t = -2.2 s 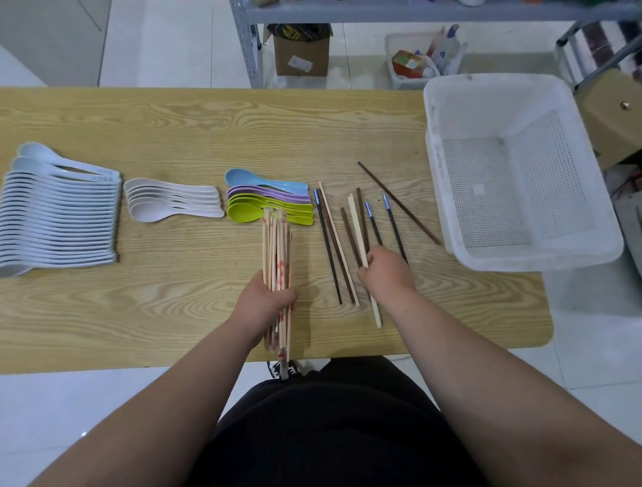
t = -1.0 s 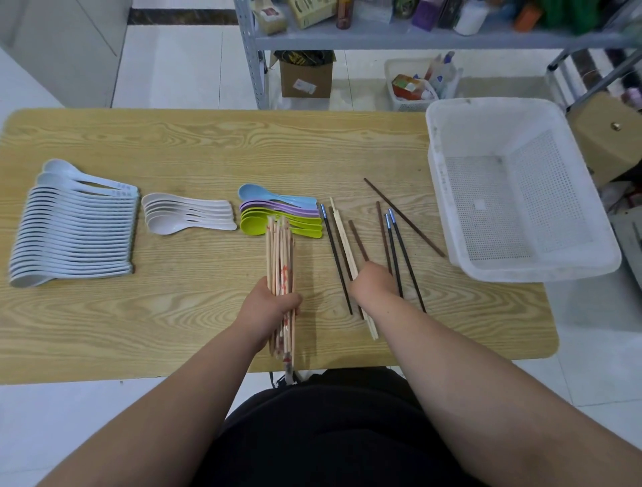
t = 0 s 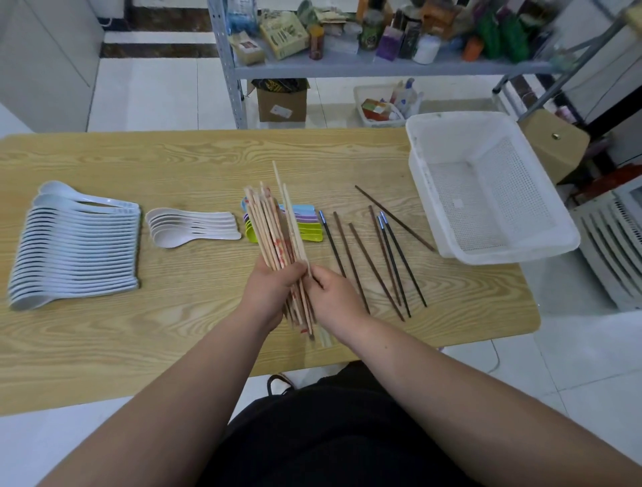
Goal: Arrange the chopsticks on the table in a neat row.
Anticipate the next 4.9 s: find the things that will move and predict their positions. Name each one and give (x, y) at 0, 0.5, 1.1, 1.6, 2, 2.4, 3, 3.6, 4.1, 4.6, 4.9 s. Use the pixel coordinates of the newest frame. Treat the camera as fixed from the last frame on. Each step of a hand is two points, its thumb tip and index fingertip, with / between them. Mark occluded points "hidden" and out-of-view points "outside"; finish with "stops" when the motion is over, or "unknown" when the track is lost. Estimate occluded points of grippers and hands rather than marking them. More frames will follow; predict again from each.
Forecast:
bundle of light wooden chopsticks: (278, 256) (279, 254) (302, 240) (307, 244) (311, 260) (318, 262) (319, 255) (299, 262) (304, 261) (313, 258) (306, 260)
brown chopstick: (395, 218) (395, 218) (395, 218) (395, 218) (395, 218) (382, 226) (378, 243) (338, 254) (366, 244) (360, 249) (349, 260)
brown chopstick: (385, 255) (385, 255) (385, 255) (385, 255) (385, 255) (386, 236) (374, 220) stops
black chopstick with blue tip: (334, 249) (334, 249) (334, 249) (334, 249) (334, 249) (334, 249) (334, 249) (339, 253) (365, 243) (383, 248) (383, 248)
black chopstick with blue tip: (394, 266) (394, 266) (394, 266) (394, 266) (394, 252) (393, 238) (387, 231) stops
black chopstick with blue tip: (403, 259) (403, 259) (403, 259) (403, 259) (399, 246) (394, 231) stops
left hand: (306, 265)/(289, 257) (306, 270)/(292, 254) (315, 253)/(310, 248) (320, 262)/(314, 249) (326, 287)/(317, 282) (337, 279)/(328, 278) (340, 273)/(333, 265) (322, 279)/(312, 274) (324, 278)/(316, 275) (331, 278)/(324, 271) (327, 281)/(319, 277)
right hand: (305, 270)/(292, 272) (296, 270)/(289, 248) (281, 248)/(288, 220) (286, 250)/(287, 234) (361, 236)/(379, 211) (377, 250)/(392, 237) (379, 259)/(382, 257) (340, 266)/(346, 263) (365, 260)/(367, 257) (368, 270)/(369, 265) (347, 275)/(352, 272)

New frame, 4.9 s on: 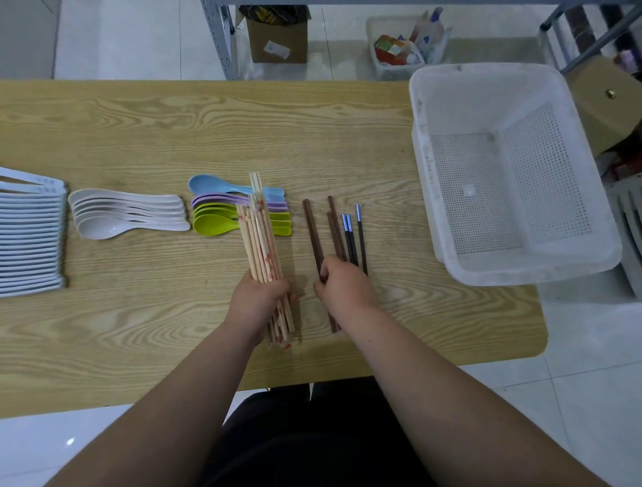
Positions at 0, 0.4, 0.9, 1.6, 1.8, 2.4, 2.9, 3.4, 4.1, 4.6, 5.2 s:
bundle of light wooden chopsticks: (266, 261) (298, 262) (343, 229) (347, 235) (347, 234) (346, 235) (346, 233) (345, 229) (346, 226) stops
brown chopstick: (336, 246) (350, 269) hidden hidden hidden hidden hidden hidden hidden hidden hidden
brown chopstick: (339, 241) (345, 254) (373, 238) hidden hidden hidden hidden hidden hidden hidden hidden
black chopstick with blue tip: (363, 251) (364, 258) (371, 255) (375, 235) (377, 242) (375, 244) (374, 237) (372, 229) (372, 208) (373, 205) (376, 213)
black chopstick with blue tip: (350, 251) (357, 274) (380, 259) hidden hidden hidden hidden hidden hidden hidden hidden
black chopstick with blue tip: (354, 251) (362, 274) (384, 258) hidden hidden hidden hidden hidden hidden hidden hidden
left hand: (289, 289)/(282, 281) (319, 279)/(294, 269) (361, 246)/(336, 238) (344, 259)/(325, 245) (347, 274)/(323, 235) (352, 317)/(351, 256) (352, 302)/(346, 253) (360, 295)/(344, 249) (355, 255)/(337, 225) (354, 262)/(337, 229) (281, 240)/(273, 209)
right hand: (318, 280)/(324, 276) (338, 289)/(366, 254) (375, 249)/(373, 230) (364, 271)/(370, 234) (354, 309)/(369, 244) (361, 314)/(358, 255) (354, 313)/(359, 254) (366, 290)/(361, 254) (361, 256)/(361, 224) (363, 260)/(368, 226) (321, 243)/(310, 217)

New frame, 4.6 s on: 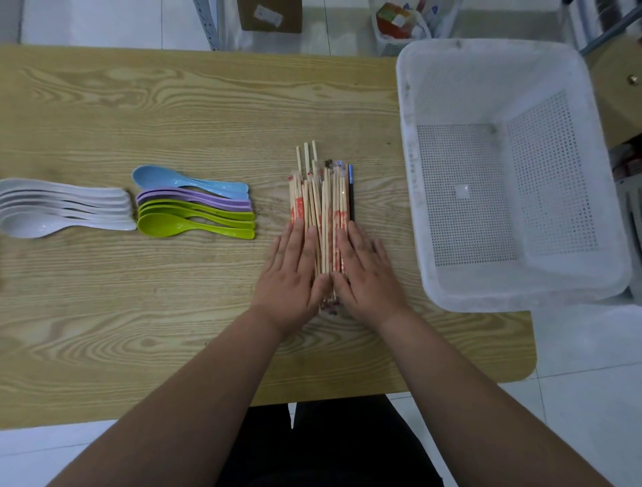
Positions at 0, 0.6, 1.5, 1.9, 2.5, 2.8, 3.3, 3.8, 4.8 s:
stack of green, purple and blue spoons: (195, 205) (195, 205) (208, 219) (212, 215) (213, 212) (211, 209) (214, 210) stops
left hand: (325, 271)/(309, 231) (236, 248)/(228, 211) (184, 234)/(191, 209) (189, 227)/(190, 199) (192, 222)/(189, 187) (195, 219)/(190, 187) (196, 208)/(196, 185) (205, 220)/(196, 186) (195, 225)/(190, 184)
right hand: (336, 269)/(344, 229) (285, 251)/(274, 220) (211, 235)/(226, 198) (215, 230)/(239, 198) (219, 222)/(229, 184) (213, 217)/(229, 184) (218, 221)/(227, 180) stops

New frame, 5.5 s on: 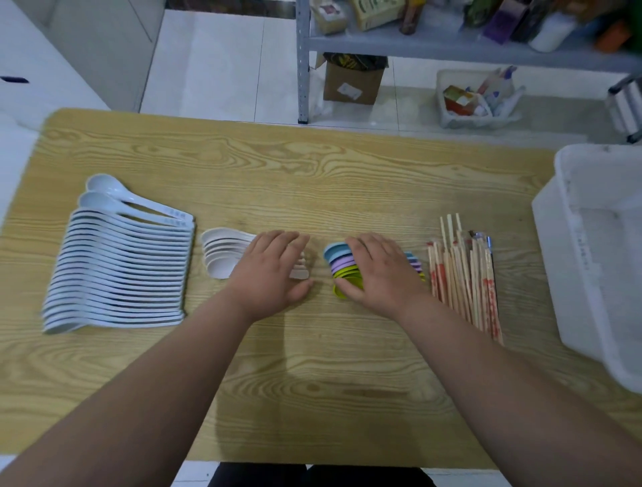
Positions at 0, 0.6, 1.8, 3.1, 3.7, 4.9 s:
long stack of pale blue spoons: (122, 261) (122, 261) (122, 261) (122, 261) (141, 261) (152, 265)
left hand: (309, 283)/(300, 240) (231, 268)/(228, 241) (237, 267)/(245, 243) (245, 348)/(245, 312) (77, 346)/(83, 290) (124, 323)/(134, 271)
right hand: (338, 277)/(353, 241) (266, 277)/(264, 243) (258, 266)/(271, 240) (307, 343)/(300, 314) (152, 293)/(157, 267) (141, 217)/(155, 213)

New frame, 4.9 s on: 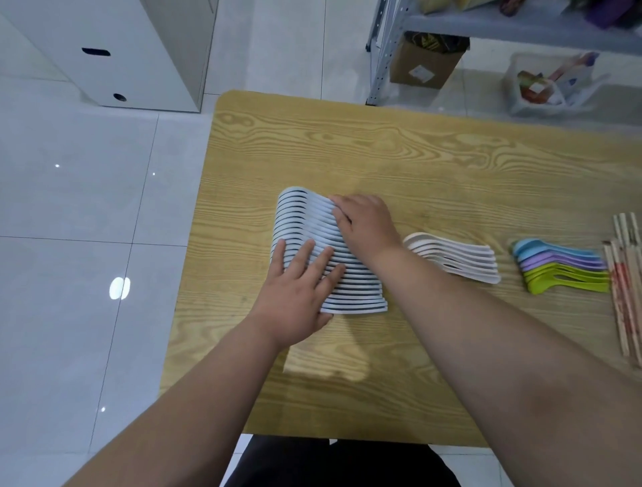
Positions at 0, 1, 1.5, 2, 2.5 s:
left hand: (330, 312)/(335, 261) (332, 313)/(333, 259) (329, 315)/(330, 260) (337, 310)/(333, 259) (311, 260)/(308, 227)
right hand: (339, 208)/(334, 203) (332, 214)/(332, 188) (332, 212)/(334, 186) (329, 213)/(334, 184) (439, 260)/(430, 240)

